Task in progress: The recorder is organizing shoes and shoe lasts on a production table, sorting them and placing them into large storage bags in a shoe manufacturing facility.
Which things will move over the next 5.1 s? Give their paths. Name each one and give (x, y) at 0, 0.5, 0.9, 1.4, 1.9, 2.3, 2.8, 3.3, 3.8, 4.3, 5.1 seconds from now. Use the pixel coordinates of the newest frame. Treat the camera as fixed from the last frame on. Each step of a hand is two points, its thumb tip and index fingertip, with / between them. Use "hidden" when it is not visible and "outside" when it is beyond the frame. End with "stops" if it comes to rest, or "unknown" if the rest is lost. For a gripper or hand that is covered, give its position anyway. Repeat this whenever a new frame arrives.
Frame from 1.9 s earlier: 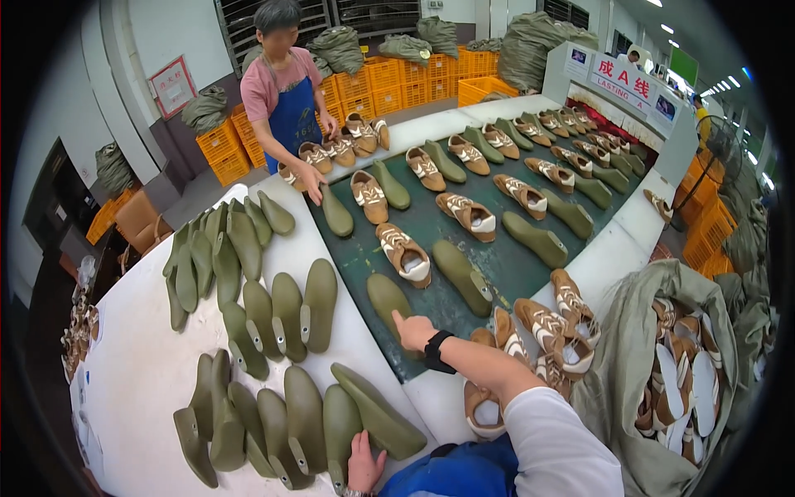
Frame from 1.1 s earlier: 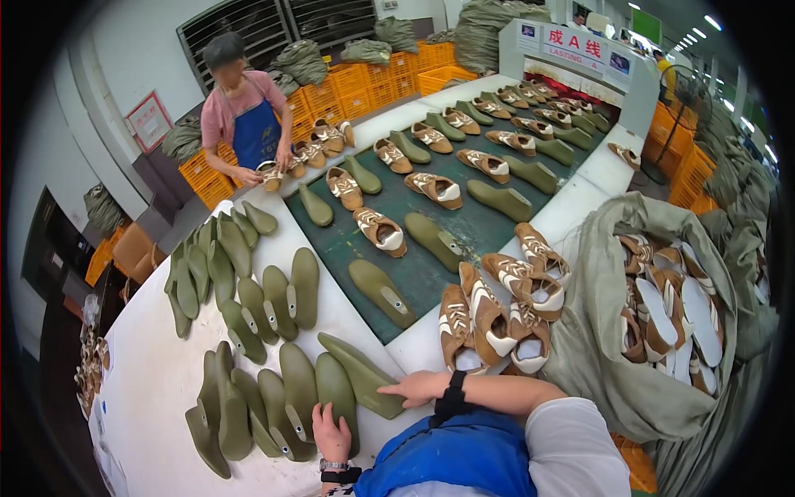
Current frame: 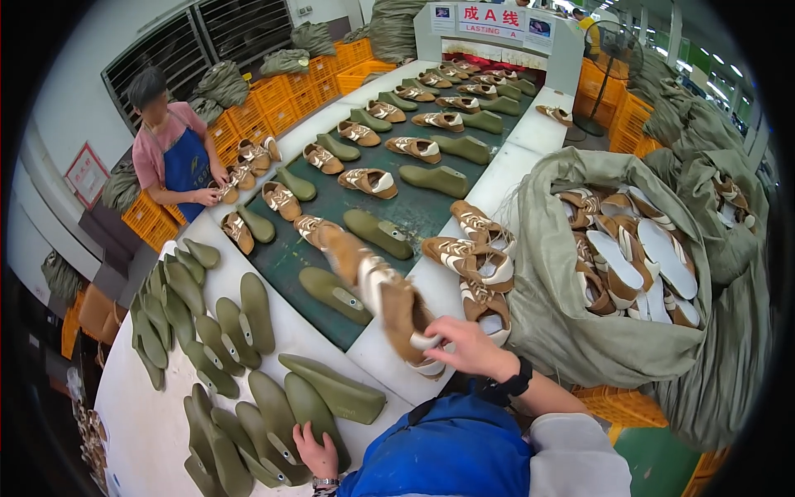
brown and white sneaker: (379, 292) (308, 347) (324, 344) (345, 317) (306, 285) (297, 251) stops
green shoe last: (335, 389) (335, 389) (335, 389) (335, 389) (335, 389) (335, 389) (335, 389) (333, 361) stops
green shoe last: (313, 413) (313, 413) (313, 413) (313, 413) (313, 413) (313, 413) (314, 412) (324, 372) stops
green shoe last: (276, 413) (276, 413) (276, 413) (276, 413) (276, 413) (276, 413) (276, 413) (271, 410) (300, 403) stops
green shoe last: (261, 440) (261, 440) (261, 440) (261, 440) (261, 440) (261, 440) (261, 440) (261, 440) (261, 440) (271, 438) (285, 418)
left hand: (325, 437)/(307, 425) (326, 434)/(304, 422) (316, 408)/(289, 391) (323, 432)/(308, 424) (324, 434)/(311, 427) (322, 435)/(308, 429) (321, 435)/(297, 427) (307, 413)/(283, 403) (319, 421)/(291, 416) (289, 449)/(262, 443) (279, 452)/(247, 461)
right hand: (428, 356)/(428, 338) (372, 384)/(366, 380) (369, 389)/(365, 379) (365, 303)/(357, 307) (296, 299)/(290, 291) (308, 355)/(295, 341) (343, 370)/(349, 359) (337, 375)/(326, 360) (324, 380)/(327, 363) (329, 378)/(326, 365) (335, 371)/(329, 359)

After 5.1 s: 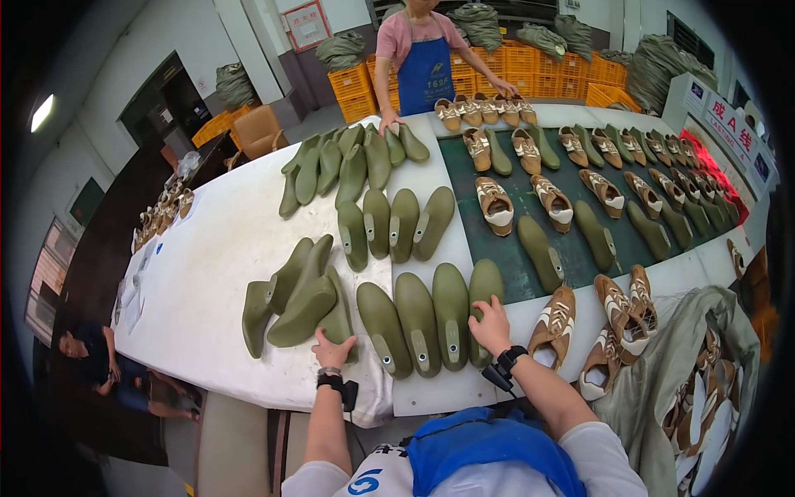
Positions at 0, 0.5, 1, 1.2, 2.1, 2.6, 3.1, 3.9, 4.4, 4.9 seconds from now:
green shoe last: (486, 308) (506, 302) (533, 308) stops
brown and white sneaker: hidden hidden (706, 411) (706, 411) (695, 425) (733, 394) (717, 413) (695, 398) (710, 331) (677, 330)
brown and white sneaker: hidden hidden (708, 409) (708, 409) (708, 409) hidden hidden hidden hidden (726, 340)
left hand: (353, 342)/(316, 327) (348, 358)/(332, 354) (421, 353)/(409, 331) (496, 390)/(509, 364) (667, 405)/(673, 406) (665, 414)/(678, 407) (679, 412)/(682, 399) (667, 394)/(667, 389) (675, 336)/(673, 321) (630, 341)/(627, 319)
right hand: (473, 319)/(475, 306) (470, 320)/(470, 306) (570, 354)/(575, 337) (679, 417)/(691, 409) (664, 464)/(672, 454) (661, 448)/(670, 436) (667, 437)/(670, 424) (662, 489)/outside (648, 440)/(648, 438) (728, 301)/(735, 296)

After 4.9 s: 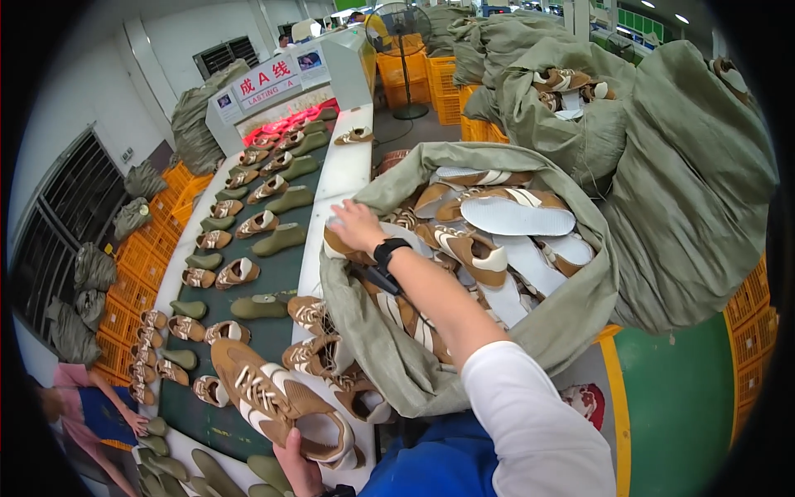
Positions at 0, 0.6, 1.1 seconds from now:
brown and white sneaker: (280, 400) (286, 379) (292, 371)
brown and white sneaker: (366, 244) (408, 289) (408, 289)
left hand: (292, 433)/(282, 415) (298, 420)/(292, 403) (302, 410)/(302, 401)
right hand: (333, 226)/(334, 209) (426, 244)/(432, 246) (536, 212)/(540, 207)

